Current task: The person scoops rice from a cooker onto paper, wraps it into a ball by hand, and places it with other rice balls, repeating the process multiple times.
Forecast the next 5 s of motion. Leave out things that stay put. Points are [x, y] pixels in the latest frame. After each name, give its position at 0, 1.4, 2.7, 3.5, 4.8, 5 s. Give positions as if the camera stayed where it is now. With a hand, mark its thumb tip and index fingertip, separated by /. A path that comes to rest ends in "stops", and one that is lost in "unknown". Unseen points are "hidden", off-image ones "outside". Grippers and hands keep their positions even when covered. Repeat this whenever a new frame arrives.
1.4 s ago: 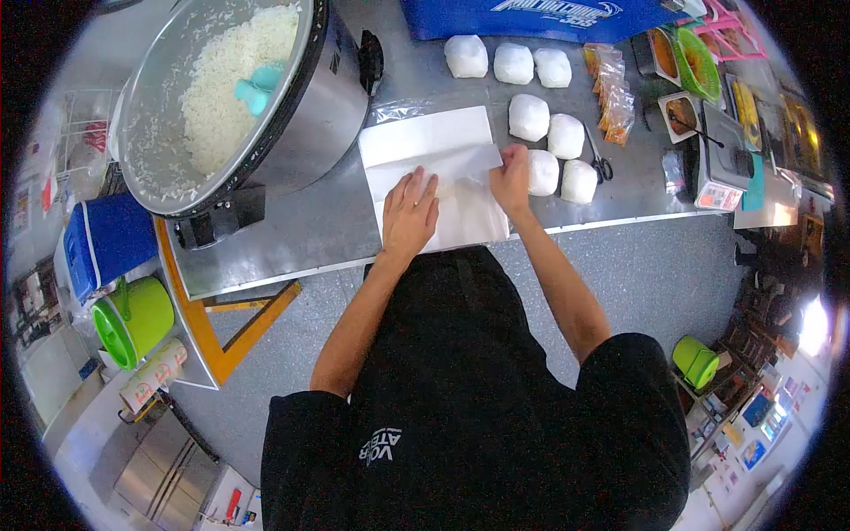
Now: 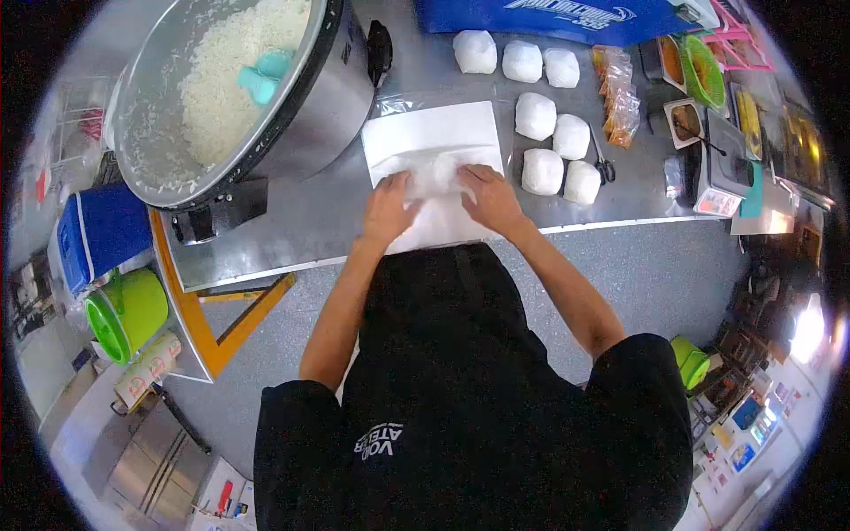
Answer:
teal plastic rice scoop: [264, 77] [264, 77] [250, 94] [307, 70] [488, 114] [458, 157]
rice ball in white paper: [436, 183] [430, 158] hidden hidden [566, 95] [566, 95]
left hand: [418, 194]/[407, 181] [451, 165]/[432, 138] [284, 261]/[258, 244] [199, 234]/[196, 225] [387, 216]/[363, 165] [408, 216]/[385, 155]
right hand: [463, 186]/[463, 179] [441, 181]/[451, 139] [248, 97]/[249, 86] [309, 44]/[317, 36] [490, 108]/[507, 137] [469, 173]/[488, 177]

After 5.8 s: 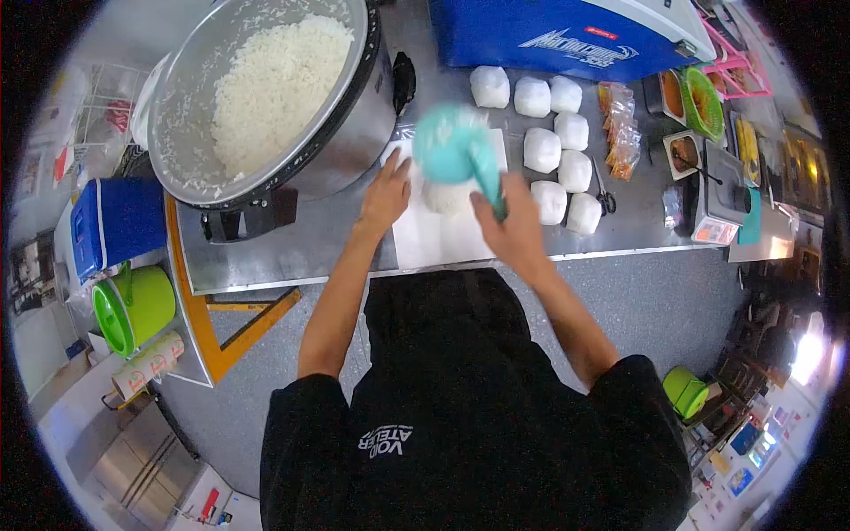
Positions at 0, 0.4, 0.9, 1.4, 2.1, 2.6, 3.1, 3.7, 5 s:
teal plastic rice scoop: [458, 150] [281, 86] [260, 124] stops
rice ball in white paper: [448, 196] [448, 196] [448, 196] [448, 196] [446, 193] [458, 200] [462, 215] [476, 209] [450, 199]
left hand: [409, 190]/[405, 166] [410, 169]/[409, 165] [410, 177]/[414, 167] [411, 177]/[414, 167] [408, 172]/[407, 156] [444, 189]/[445, 188] [458, 223]/[454, 199] [462, 241]/[462, 221] [421, 217]/[420, 199]
right hand: [473, 198]/[489, 186] [315, 74]/[300, 44] [431, 145]/[425, 133] [425, 150]/[424, 143] [423, 171]/[417, 157] [499, 188]/[495, 172] [507, 185]/[516, 177] [515, 214]/[506, 219] [467, 205]/[468, 195]

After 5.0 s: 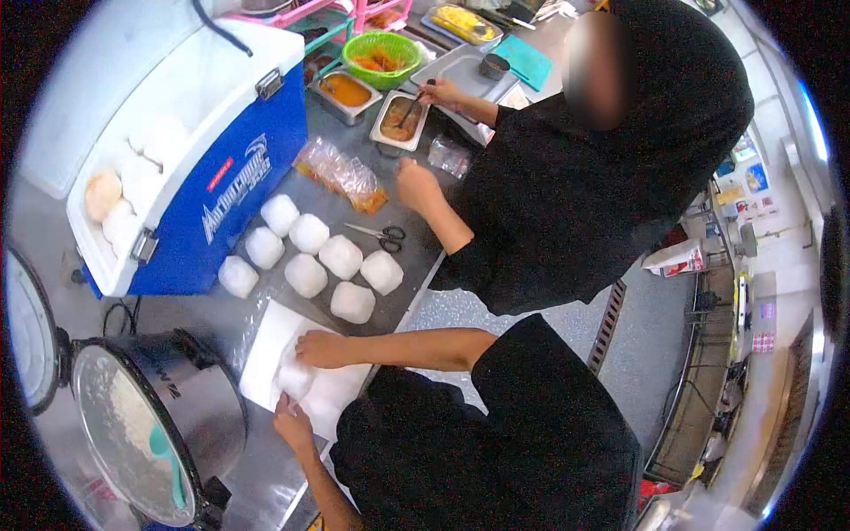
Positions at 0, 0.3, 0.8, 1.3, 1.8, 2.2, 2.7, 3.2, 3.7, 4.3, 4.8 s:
teal plastic rice scoop: [165, 454] [165, 454] [165, 454] [165, 454] [165, 454] [165, 454] [165, 454] [165, 454] [146, 448] [133, 377] [184, 464]
rice ball in white paper: [296, 376] [291, 377] [286, 377] [279, 381] [285, 407] [324, 258] [300, 193] [246, 247] stops
left hand: [298, 402]/[286, 393] [279, 402]/[277, 399] [278, 390]/[259, 385] [294, 391]/[274, 393] [287, 406]/[284, 393] [324, 408]/[294, 382] [324, 409]/[293, 382] [312, 450]/[295, 433] outside outside outside
right hand: [310, 365]/[304, 359] [282, 360]/[284, 358] [286, 365]/[287, 359] [271, 384]/[276, 346] [294, 419]/[278, 391] [317, 268]/[334, 235] [302, 192]/[307, 175] [128, 466]/[123, 475] [129, 458]/[119, 448] [127, 385]/[125, 377] [176, 472]/[177, 458]

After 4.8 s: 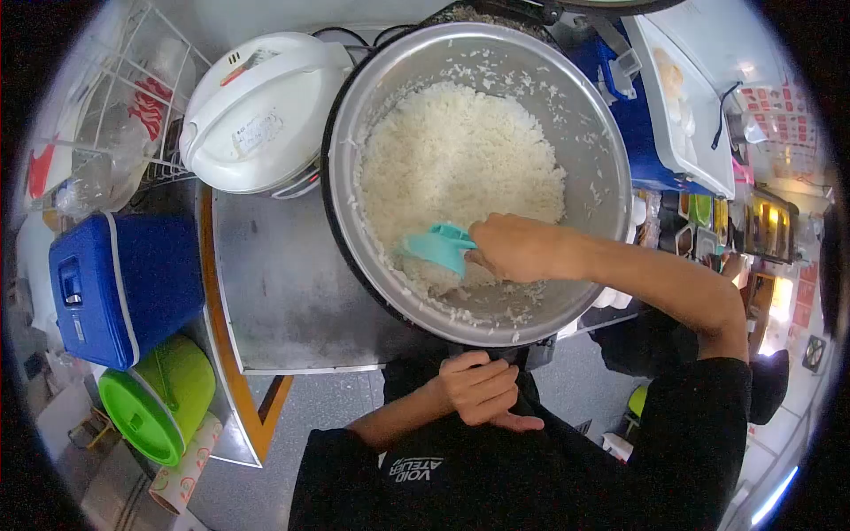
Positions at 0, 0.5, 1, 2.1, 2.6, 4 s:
teal plastic rice scoop: [440, 248] [507, 284] [672, 282] [546, 291] [562, 186] [458, 192]
left hand: [540, 414]/[500, 390] [543, 395]/[509, 395] [571, 389]/[556, 387] [529, 317]/[533, 277] [520, 257]/[518, 252] [529, 271]/[531, 262]
right hand: [472, 260]/[490, 250] [558, 287]/[575, 273] [682, 291]/[674, 303] [560, 320]/[567, 312] [686, 307]/[713, 278] [548, 252]/[543, 239]

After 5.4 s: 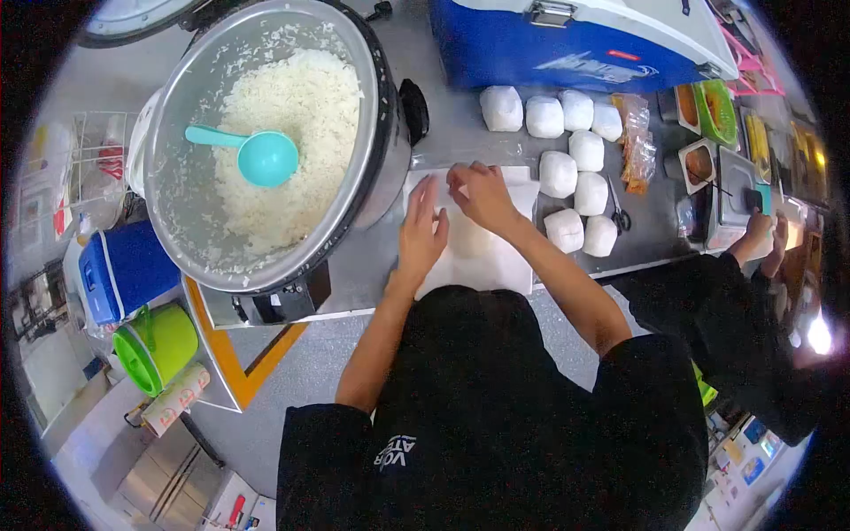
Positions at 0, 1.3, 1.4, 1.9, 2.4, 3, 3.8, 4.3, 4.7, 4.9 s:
rice ball in white paper: [469, 236] [487, 263] [492, 266] [498, 267] [494, 241] [481, 257] [487, 242] [474, 233] [465, 233] [464, 232]
left hand: [445, 211]/[439, 184] [474, 255]/[471, 238] [478, 261]/[476, 238] [487, 276]/[485, 247] [468, 247]/[465, 238] [475, 254]/[471, 248] [477, 231]/[464, 230] [451, 245]/[445, 242] [442, 246]/[442, 240] [438, 250]/[433, 235]
right hand: [457, 193]/[454, 183] [539, 232]/[536, 221] [534, 226]/[533, 210] [532, 287]/[527, 274] [516, 236]/[516, 235] [495, 248]/[494, 235] [505, 226]/[511, 220] [502, 245]/[500, 236] [494, 217]/[494, 205] [493, 216]/[494, 206]

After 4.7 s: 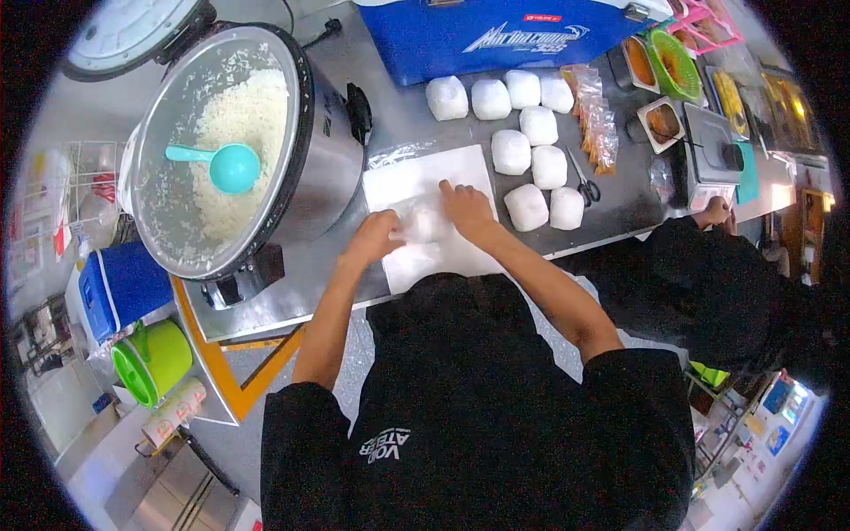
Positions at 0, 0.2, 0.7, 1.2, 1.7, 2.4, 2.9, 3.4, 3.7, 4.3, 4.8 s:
teal plastic rice scoop: [226, 166] [226, 166] [226, 166] [226, 166] [226, 166] [226, 166] [226, 166] [234, 166] [247, 157] [302, 160] [254, 233]
rice ball in white paper: [424, 220] [424, 220] [430, 220] [434, 196] [456, 218] [570, 128] [558, 127] [558, 127] hidden hidden hidden
left hand: [403, 235]/[402, 229] [401, 240]/[396, 228] [406, 226]/[405, 219] [439, 232]/[415, 195] [445, 235]/[439, 205] [422, 251]/[423, 205] [415, 295]/[418, 270] [231, 324]/[217, 323] [240, 316]/[221, 308] [236, 319]/[225, 306] [239, 320]/[230, 307]
right hand: [452, 202]/[451, 191] [451, 201]/[451, 191] [456, 214]/[457, 214] [428, 208]/[451, 185] [463, 233]/[482, 199] [580, 137]/[588, 129] [374, 138]/[374, 125] [178, 169]/[184, 142] [230, 146]/[227, 134] [284, 166]/[288, 159] [208, 236]/[222, 224]

